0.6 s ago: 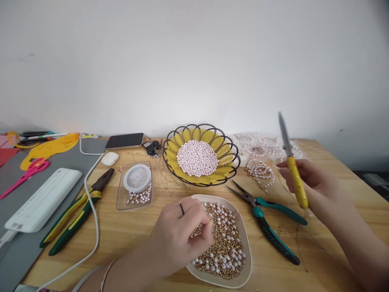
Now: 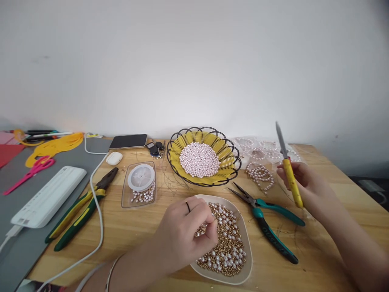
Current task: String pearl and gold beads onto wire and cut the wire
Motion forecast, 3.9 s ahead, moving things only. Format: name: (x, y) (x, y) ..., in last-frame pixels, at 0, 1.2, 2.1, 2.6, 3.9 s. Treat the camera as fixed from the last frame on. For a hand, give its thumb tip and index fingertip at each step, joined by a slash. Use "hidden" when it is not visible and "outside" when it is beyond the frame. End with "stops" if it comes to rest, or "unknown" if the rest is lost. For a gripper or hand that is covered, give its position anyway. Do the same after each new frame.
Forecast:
wire strand of pearl and gold beads: (201, 229) (212, 221) (218, 219) (218, 217) (222, 225)
left hand: (207, 217)/(209, 235) (221, 208)/(220, 213) (225, 216)/(218, 222) (226, 220)/(216, 225) (226, 234)/(221, 239)

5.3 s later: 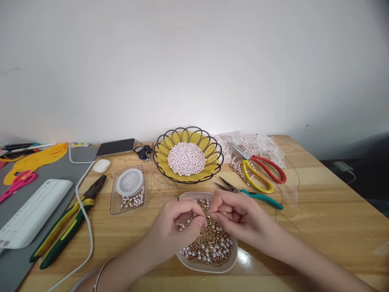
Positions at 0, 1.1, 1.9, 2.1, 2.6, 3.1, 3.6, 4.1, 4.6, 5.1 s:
wire strand of pearl and gold beads: (201, 219) (194, 221) (193, 222) (193, 222) (194, 221) (194, 221) (192, 226) (191, 226) (189, 225) (191, 229)
left hand: (202, 220)/(203, 232) (197, 216)/(199, 231) (196, 213)/(197, 230) (196, 213)/(197, 229) (196, 213)/(197, 230) (196, 214)/(199, 227) (195, 218)/(196, 236) (194, 219)/(196, 237) (194, 218)/(194, 234) (197, 218)/(198, 235)
right hand: (207, 216)/(216, 223) (206, 218)/(211, 226) (208, 217)/(210, 226) (208, 216)/(208, 226) (208, 216)/(209, 225) (206, 217)/(206, 221) (206, 218)/(207, 225) (207, 211)/(209, 221) (208, 209)/(211, 216) (203, 220)/(208, 226)

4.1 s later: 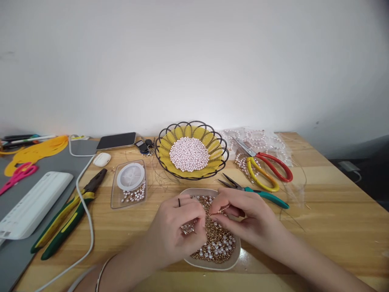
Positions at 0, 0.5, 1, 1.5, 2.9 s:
right hand: (212, 209)/(213, 219) (212, 207)/(215, 213) (207, 217)/(213, 224) (209, 214)/(214, 223) (275, 225)/(271, 200)

